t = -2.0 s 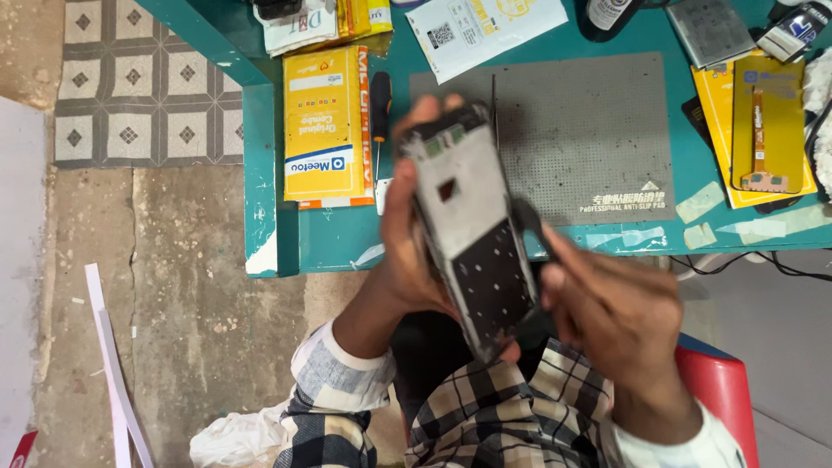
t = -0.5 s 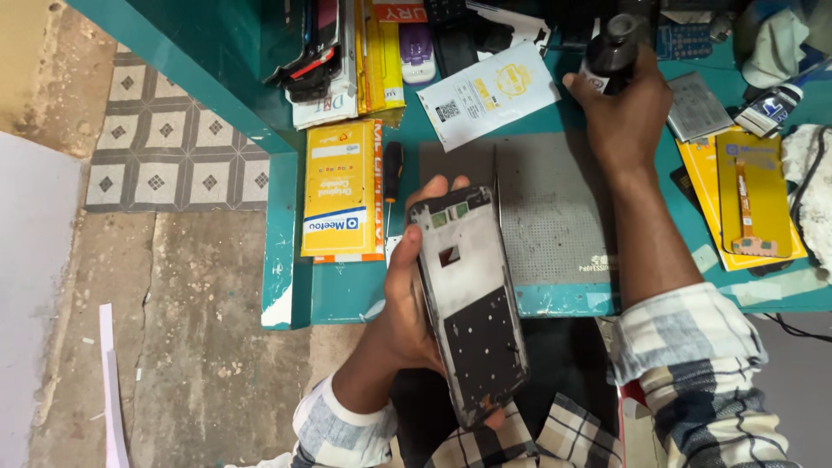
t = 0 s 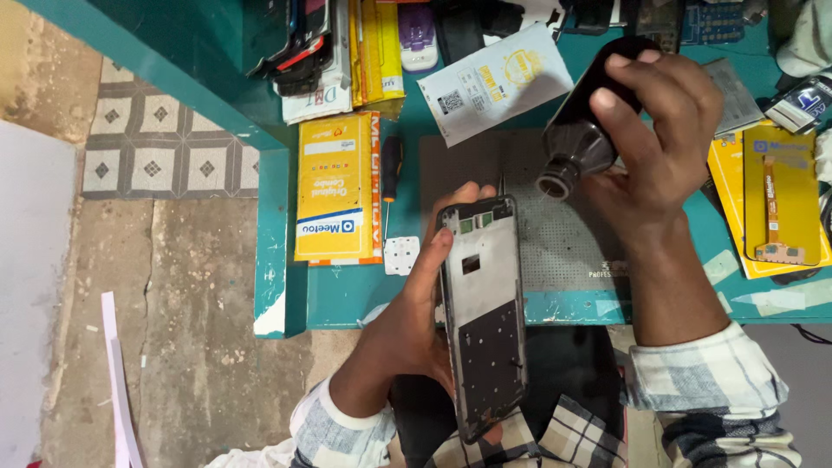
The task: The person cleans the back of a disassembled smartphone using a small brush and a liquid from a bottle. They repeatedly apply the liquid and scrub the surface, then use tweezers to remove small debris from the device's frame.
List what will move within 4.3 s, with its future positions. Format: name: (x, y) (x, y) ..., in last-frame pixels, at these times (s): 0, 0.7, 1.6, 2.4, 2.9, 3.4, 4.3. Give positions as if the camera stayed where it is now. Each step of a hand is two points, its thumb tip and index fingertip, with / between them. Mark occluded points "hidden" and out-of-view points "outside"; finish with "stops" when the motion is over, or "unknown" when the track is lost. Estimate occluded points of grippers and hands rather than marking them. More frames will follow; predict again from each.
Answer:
disassembled smartphone frame: (482, 316) (469, 307) (449, 292) (435, 276) (411, 263) (384, 246) (452, 214)
dark bottle of liquid: (598, 114) (589, 114) (563, 139) (547, 151) (534, 170) (525, 179) (627, 56)
left hand: (484, 416)/(444, 235) (477, 384)/(424, 212) (474, 360)/(388, 209) (474, 299)/(368, 203) (449, 259)/(332, 202) (408, 230)/(290, 198) (489, 308)/(412, 141)
right hand: (547, 134)/(598, 97) (546, 132)/(567, 108) (517, 164)/(538, 138) (522, 167)/(523, 159) (509, 192)/(508, 190) (509, 203)/(502, 209) (585, 84)/(636, 44)

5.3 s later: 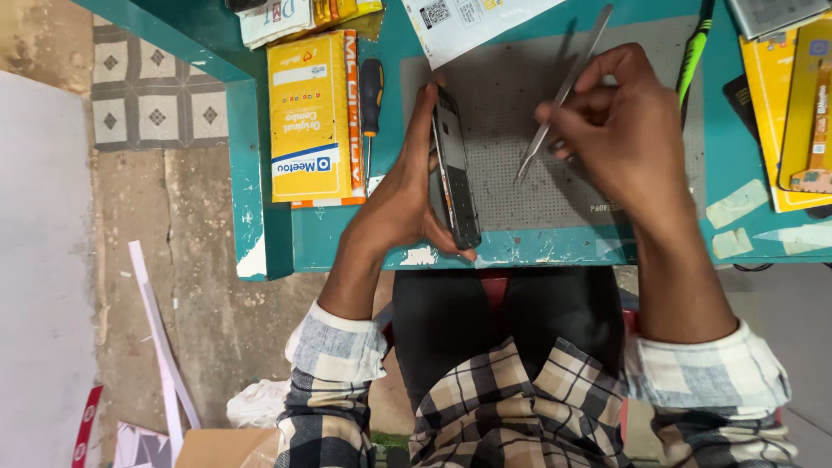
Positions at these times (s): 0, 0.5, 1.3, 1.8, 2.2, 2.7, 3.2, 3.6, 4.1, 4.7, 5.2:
disassembled smartphone frame: (455, 169) (456, 183) (459, 185) (457, 187) (462, 185) stops
metal tweezers: (563, 94) (537, 46) (518, 55) (512, 62) (506, 73) (503, 66) (518, 65) (534, 57) (533, 76) (528, 81) (529, 72)
left hand: (474, 260)/(428, 89) (461, 282)/(437, 100) (466, 279)/(434, 107) (468, 284)/(436, 107) (473, 277)/(438, 103) stops
right hand: (539, 112)/(577, 80) (511, 93)/(512, 67) (471, 106)/(484, 90) (465, 108)/(482, 91) (465, 113)/(481, 95) (463, 112)/(478, 90) (472, 119)/(485, 104) (498, 98)/(510, 74) (481, 110)/(501, 92) (475, 113)/(499, 94) (477, 111)/(495, 96)

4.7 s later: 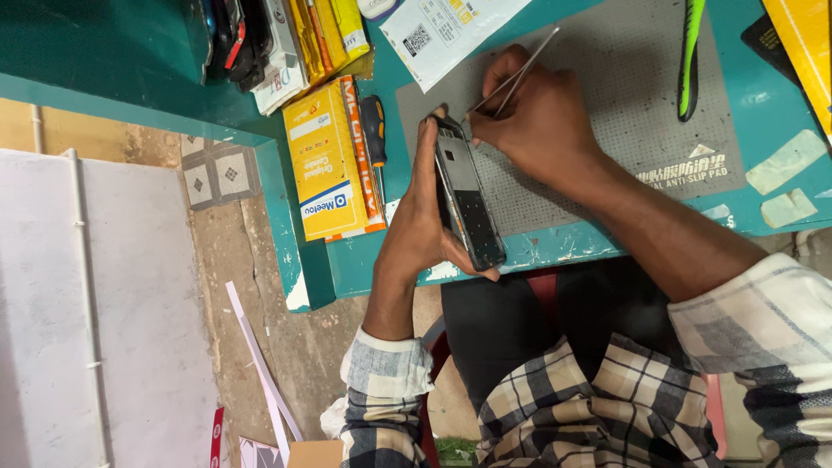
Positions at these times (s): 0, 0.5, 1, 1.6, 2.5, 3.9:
metal tweezers: (515, 77) (511, 69) (511, 65) (516, 67) (517, 83) (524, 104)
right hand: (472, 118)/(491, 95) (472, 117)/(485, 99) (471, 124)/(486, 102) (475, 128)/(489, 104) (474, 135)/(488, 116) (481, 158)/(496, 142)

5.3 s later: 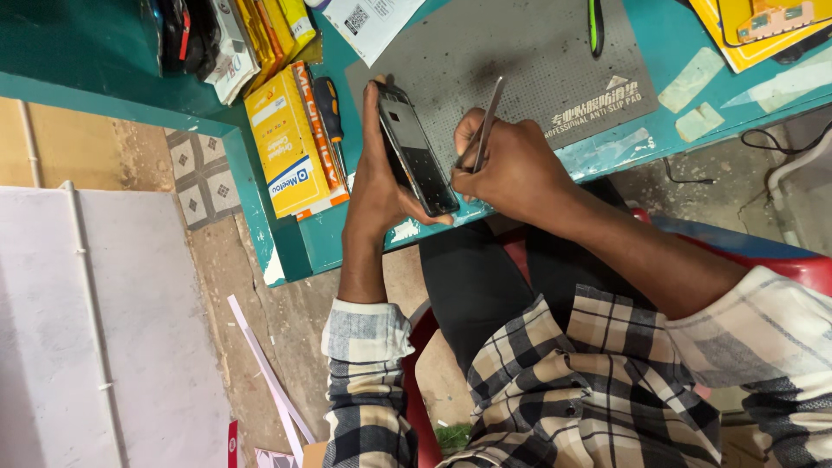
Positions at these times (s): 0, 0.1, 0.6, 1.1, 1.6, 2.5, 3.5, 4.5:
disassembled smartphone frame: (415, 149) (414, 149) (395, 118) stops
metal tweezers: (484, 127) (482, 127) (461, 88) (467, 93) (474, 89) (478, 92) (483, 100) (463, 95)
left hand: (459, 233)/(369, 87) (456, 231)/(367, 85) (444, 195)/(340, 54) stops
right hand: (457, 176)/(466, 158) (457, 175)/(466, 157) (442, 143)/(448, 121) (444, 144)/(449, 123) (444, 140)/(453, 123) (444, 140)/(454, 127) (448, 150)/(460, 137) (445, 154)/(451, 132)

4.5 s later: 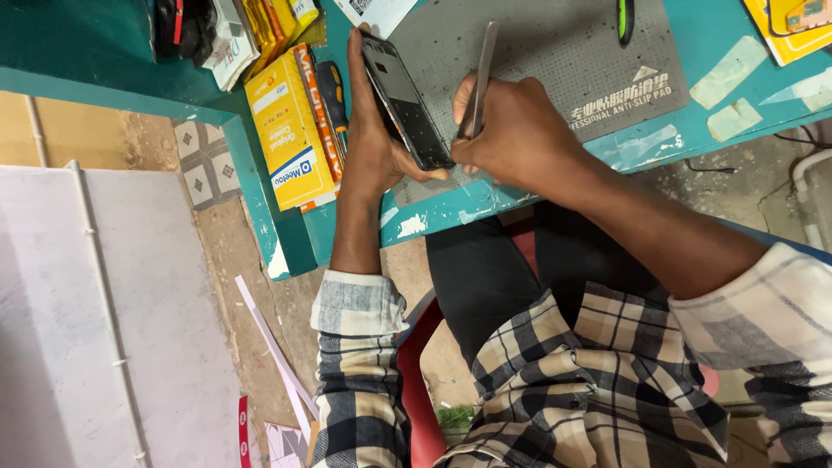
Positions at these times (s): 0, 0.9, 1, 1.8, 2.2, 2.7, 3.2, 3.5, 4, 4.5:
disassembled smartphone frame: (406, 103) (405, 103) (409, 104) (347, 127) (333, 151) (335, 163) (329, 164) (328, 169) (329, 180) (349, 171)
metal tweezers: (478, 83) (488, 86) (487, 78) (487, 2) stops
green and black toothbrush: (624, 17) (624, 17) (624, 17) outside outside (463, 168) (500, 212) (467, 163) (470, 142) (463, 141)
left hand: (455, 194)/(355, 37) (457, 191)/(352, 38) (460, 193)/(355, 39) (435, 205)/(261, 95) (424, 227)/(245, 107) (408, 232)/(251, 111) (410, 249)/(245, 115) (413, 252)/(240, 112) (362, 254)/(267, 114) (413, 279)/(278, 106)
right hand: (457, 146)/(464, 123) (460, 146)/(468, 129) (455, 140)/(463, 121) outside outside (484, 179)/(445, 165) (510, 228)/(479, 215) (500, 159)/(466, 172) (509, 142)/(477, 160) (514, 142)/(477, 169)

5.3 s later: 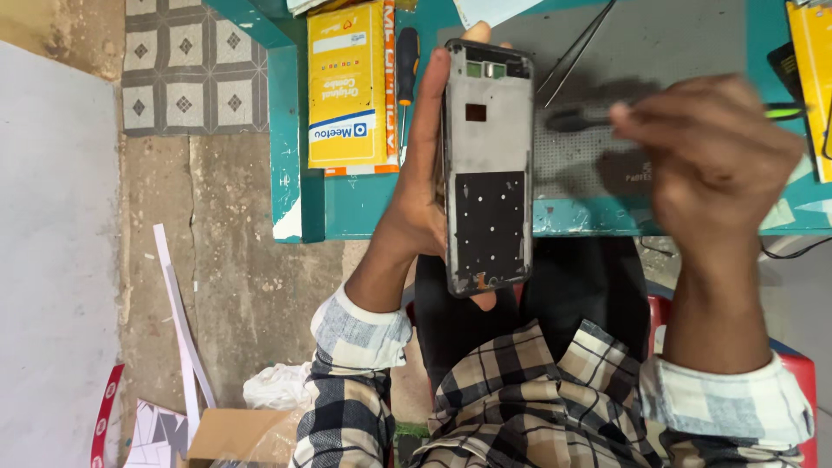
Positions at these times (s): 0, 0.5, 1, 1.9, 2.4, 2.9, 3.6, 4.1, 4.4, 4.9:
disassembled smartphone frame: (489, 168) (493, 167) (511, 204) (531, 295) (519, 315) (531, 308) (542, 304) (544, 304) (543, 300) (543, 290)
green and black toothbrush: (676, 116) (660, 121) (670, 119) (818, 33) (792, 40) (795, 41) (798, 38) (795, 37) (792, 34) (795, 30)
left hand: (484, 279)/(442, 65) (487, 299)/(446, 61) (496, 327)/(477, 93) (478, 375)/(514, 164) (477, 397)/(480, 204) (507, 410)/(473, 211) (503, 422)/(483, 227) (502, 426)/(487, 228) (506, 424)/(488, 223) (510, 418)/(491, 215)
right hand: (655, 147)/(617, 142) (648, 146)/(620, 133) (655, 139)/(634, 116) (812, 43)/outside (788, 55)/(782, 21) (787, 65)/(780, 23) (787, 77)/(780, 23) stops

